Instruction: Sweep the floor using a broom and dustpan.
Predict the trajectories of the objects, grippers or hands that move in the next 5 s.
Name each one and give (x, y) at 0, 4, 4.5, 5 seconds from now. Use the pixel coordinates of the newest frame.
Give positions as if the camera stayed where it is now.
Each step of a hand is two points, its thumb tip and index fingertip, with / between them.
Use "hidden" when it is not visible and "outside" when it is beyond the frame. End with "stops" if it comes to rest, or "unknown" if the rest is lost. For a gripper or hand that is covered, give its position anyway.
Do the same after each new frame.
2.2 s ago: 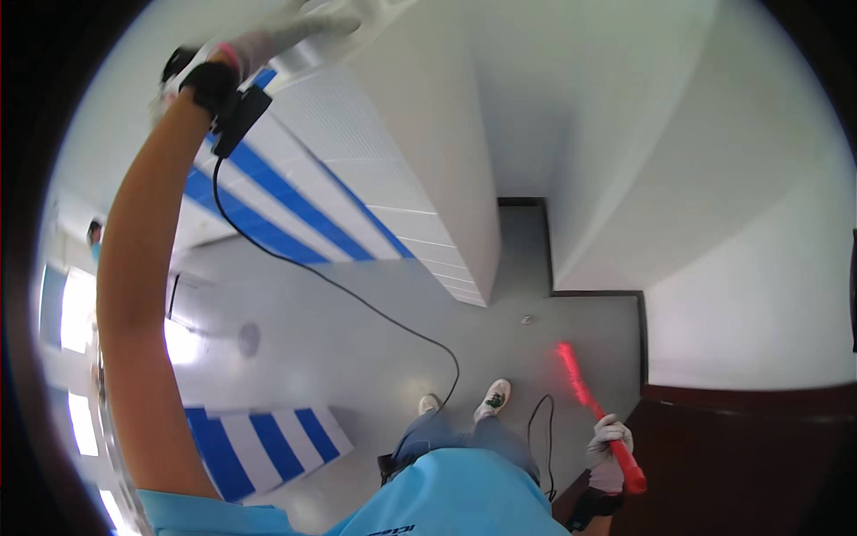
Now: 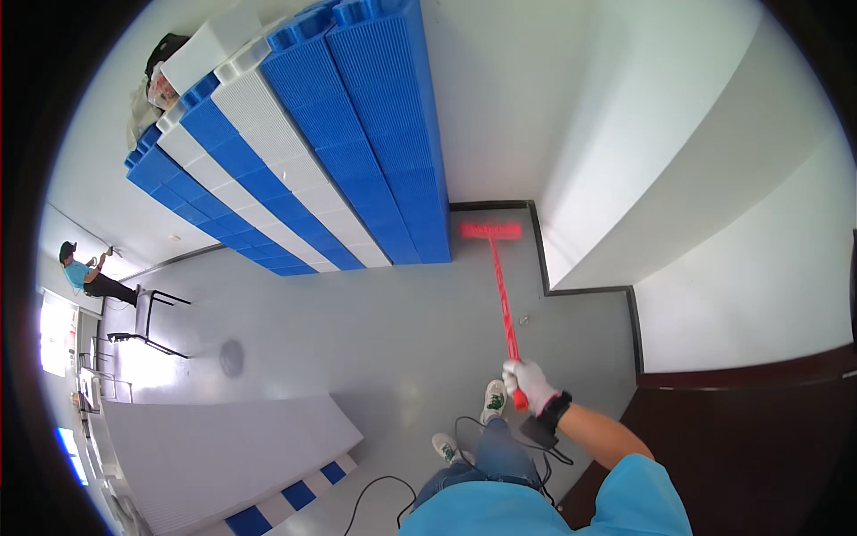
red broom: (503, 301) (501, 478) (564, 448) (646, 337)
column of white foam blocks: (221, 449) (180, 439) stops
left hand: (127, 498)/(110, 495) (149, 512)/(131, 506) (205, 389)/(187, 371) (317, 104)/(289, 87)
right hand: (504, 367)/(506, 370) outside outside (729, 353)/(746, 344)

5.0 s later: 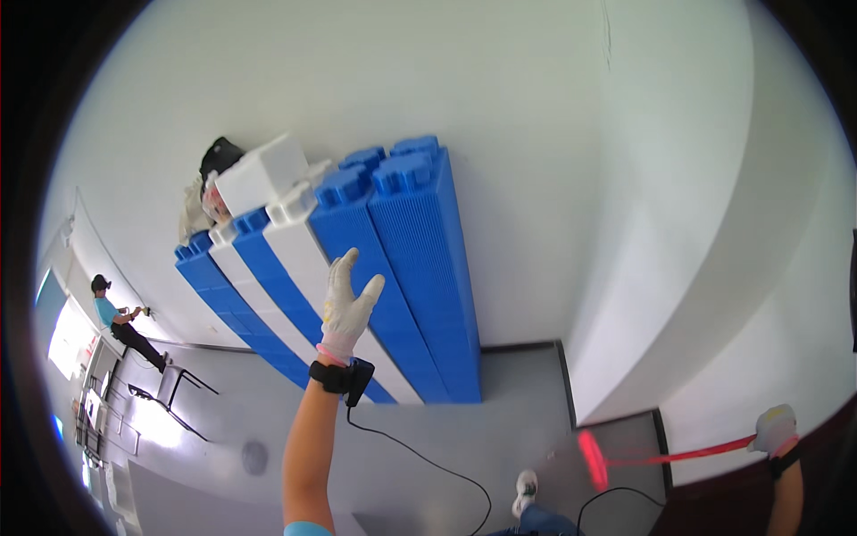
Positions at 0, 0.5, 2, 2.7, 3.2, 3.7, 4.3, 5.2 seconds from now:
red broom: (669, 458) (655, 416) (665, 401) (657, 406) (635, 408) (593, 420) (565, 438) (596, 442)
column of blue foam blocks: (435, 288) (425, 283) (399, 322) (406, 410) (382, 474) (332, 498) (262, 511) (234, 485)
left hand: (378, 279)/(351, 253) (406, 171)/(356, 158) (381, 287)/(330, 238) (374, 510)/(310, 437) outside outside/(162, 510) outside/(126, 509) (124, 479)/(112, 466)
right hand: (749, 450)/(765, 437) (721, 385)/(725, 373) (708, 358)/(710, 357) (703, 368)/(698, 361) (676, 365)/(668, 358) (628, 369)/(623, 361) (598, 386)/(600, 379) (681, 399)/(677, 398)

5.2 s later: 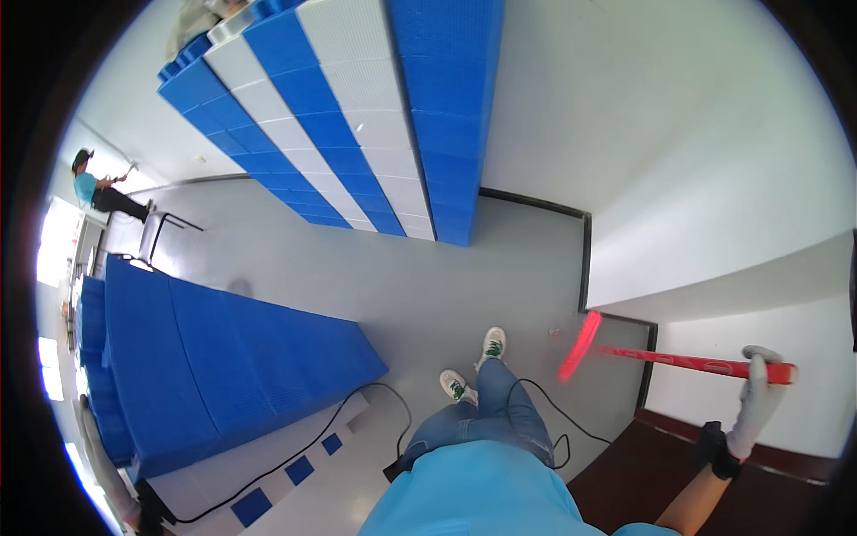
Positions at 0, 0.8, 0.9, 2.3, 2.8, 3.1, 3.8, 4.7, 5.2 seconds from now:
red broom: (669, 359) (534, 239) (534, 250) (627, 274) (604, 263) (602, 233) (578, 303) (582, 330) (571, 329)
column of blue foam blocks: (221, 368) (362, 271) stops
column of blue foam blocks: (449, 121) (449, 121) (449, 121) (448, 79) (454, 75) (447, 76) (459, 84) (379, 259) (348, 314)
left hand: (95, 425)/(82, 408) outside/(144, 517) outside/(151, 515) outside outside outside outside (378, 413)/(224, 343) outside/(175, 472)
right hand: (756, 359)/(753, 356) (611, 217)/(606, 216) (606, 236)/(603, 234) (649, 297)/(643, 283) (629, 284)/(621, 291) (627, 266)/(618, 273) (588, 388)/(584, 380) (597, 434)/(597, 440) (594, 433)/(594, 440)

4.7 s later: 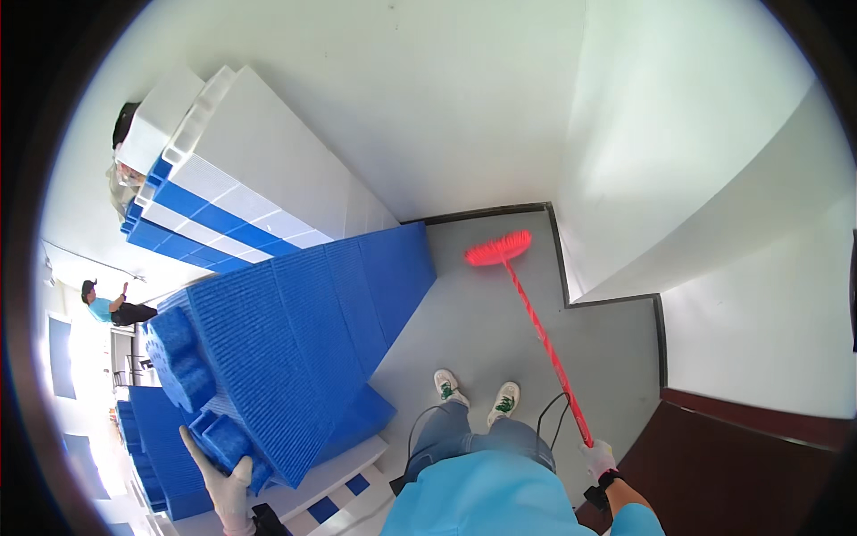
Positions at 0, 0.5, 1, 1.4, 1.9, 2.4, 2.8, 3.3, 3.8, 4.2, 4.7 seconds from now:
red broom: (544, 338) (527, 343) (473, 310) (461, 300) (433, 291) (405, 310) (445, 329) (528, 420) (507, 323) (526, 435) (527, 448)
column of blue foam blocks: (308, 335) (291, 386) (284, 424) (272, 417) (259, 412) (257, 411) (256, 409) (255, 408) (248, 409) (262, 394) (280, 353)
left hand: (249, 459)/(184, 425) (233, 530)/(173, 494) outside/(177, 516) (189, 532)/(171, 507) (170, 502)/(150, 482) unknown
right hand: (582, 445)/(586, 451) (575, 445)/(581, 451) (541, 386)/(545, 400) (528, 377)/(530, 392) (489, 359)/(490, 374) (450, 376)/(454, 387) (514, 405)/(528, 410) (580, 526)/outside (535, 378)/(537, 391) (550, 528)/(551, 535) (563, 531)/(566, 535)

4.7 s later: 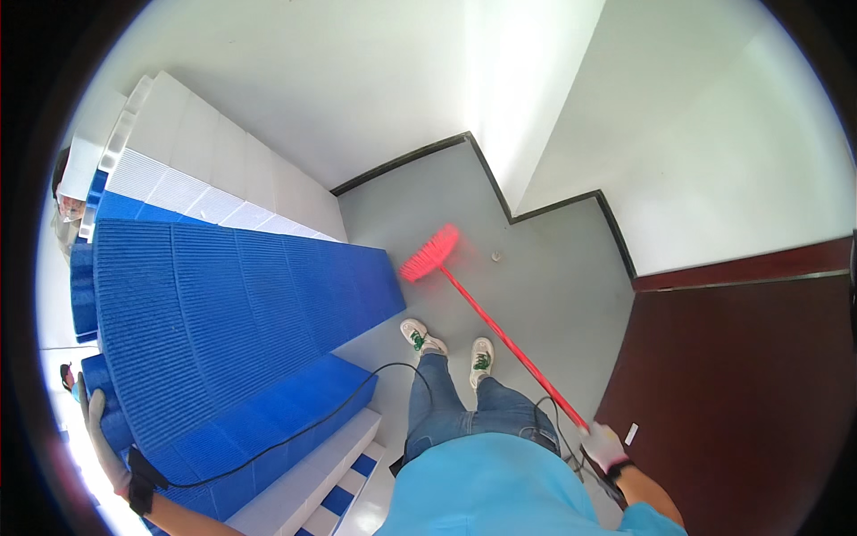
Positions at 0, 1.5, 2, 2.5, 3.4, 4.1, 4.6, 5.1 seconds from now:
red broom: (509, 343) (619, 395) (687, 310) (702, 185) (689, 162) stops
column of blue foam blocks: (234, 308) hidden hidden (307, 234) (240, 186) (307, 157) (345, 139) (409, 62)
right hand: (582, 429)/(588, 435) (666, 483)/(671, 494) (767, 341)/(773, 332) (754, 174)/(754, 174) (460, 306)/(406, 282) (266, 322)/(248, 160) (394, 237)/(421, 156) (473, 109)/(489, 50)

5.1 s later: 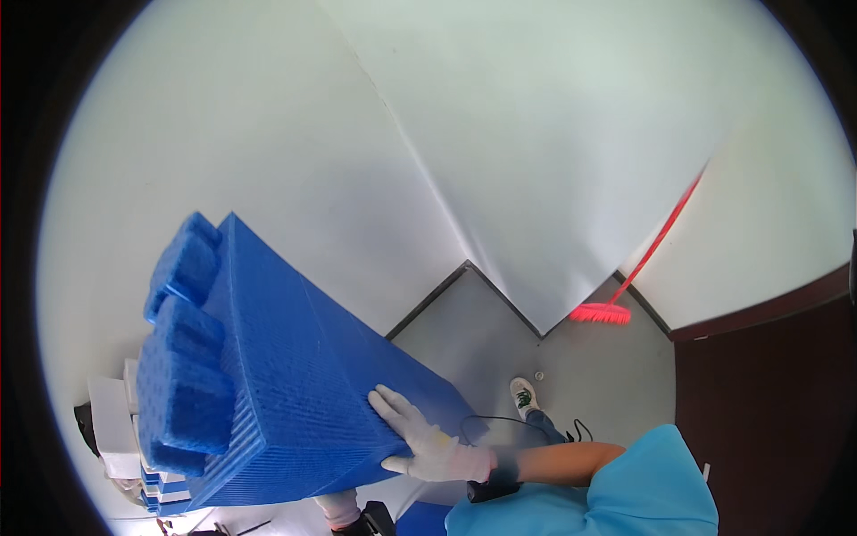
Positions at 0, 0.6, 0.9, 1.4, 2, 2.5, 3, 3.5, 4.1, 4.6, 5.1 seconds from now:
column of blue foam blocks: (422, 520) (422, 520) (422, 520) (422, 520) (422, 520) (422, 520) (422, 520) (422, 520) (422, 520) (422, 520) outside
column of blue foam blocks: (321, 382) (394, 279) (434, 272) (421, 217) (330, 274) (336, 258) (328, 246) (313, 264) (330, 278) stops
left hand: (306, 473)/(314, 446) (412, 359)/(405, 343) (404, 347)/(402, 337) (402, 347)/(370, 311) (315, 366)/(297, 335) (324, 353)/(305, 323) (324, 352)/(295, 323) (319, 391)/(294, 373) outside outside outside
right hand: (385, 464)/(370, 395) (458, 334)/(447, 266) (455, 320)/(453, 268) (263, 284)/(285, 151) (166, 345)/(169, 292) (169, 317)/(182, 267) (183, 311)/(178, 273) (186, 309)/(174, 276) (317, 416)/(311, 386) outside outside

